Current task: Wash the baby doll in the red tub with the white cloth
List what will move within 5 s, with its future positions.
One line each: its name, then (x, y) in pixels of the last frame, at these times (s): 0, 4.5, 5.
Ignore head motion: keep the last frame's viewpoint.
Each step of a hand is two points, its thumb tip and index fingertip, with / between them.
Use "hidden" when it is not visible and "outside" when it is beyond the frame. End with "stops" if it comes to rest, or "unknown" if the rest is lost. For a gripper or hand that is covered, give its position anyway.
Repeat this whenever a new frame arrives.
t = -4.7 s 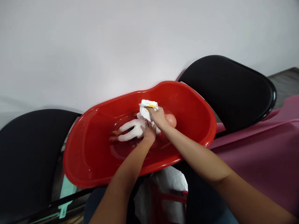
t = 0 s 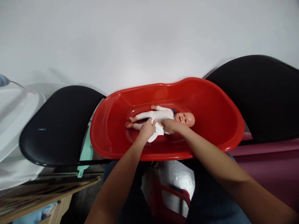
white cloth with yellow print: (156, 131) (123, 112) (127, 114)
left hand: (155, 119)/(153, 120) (119, 108)/(119, 110) (124, 107)/(127, 111)
right hand: (168, 131)/(164, 131) (137, 120)/(138, 114) (142, 112)/(144, 109)

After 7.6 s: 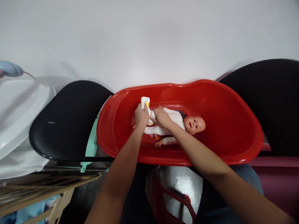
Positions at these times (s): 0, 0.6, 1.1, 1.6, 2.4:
white cloth with yellow print: (147, 108) (148, 106) (146, 106) (147, 107) (153, 106)
left hand: (145, 103)/(146, 106) (148, 109)/(146, 102) (144, 102)/(147, 104) (144, 99)/(153, 104) (152, 109)/(152, 106)

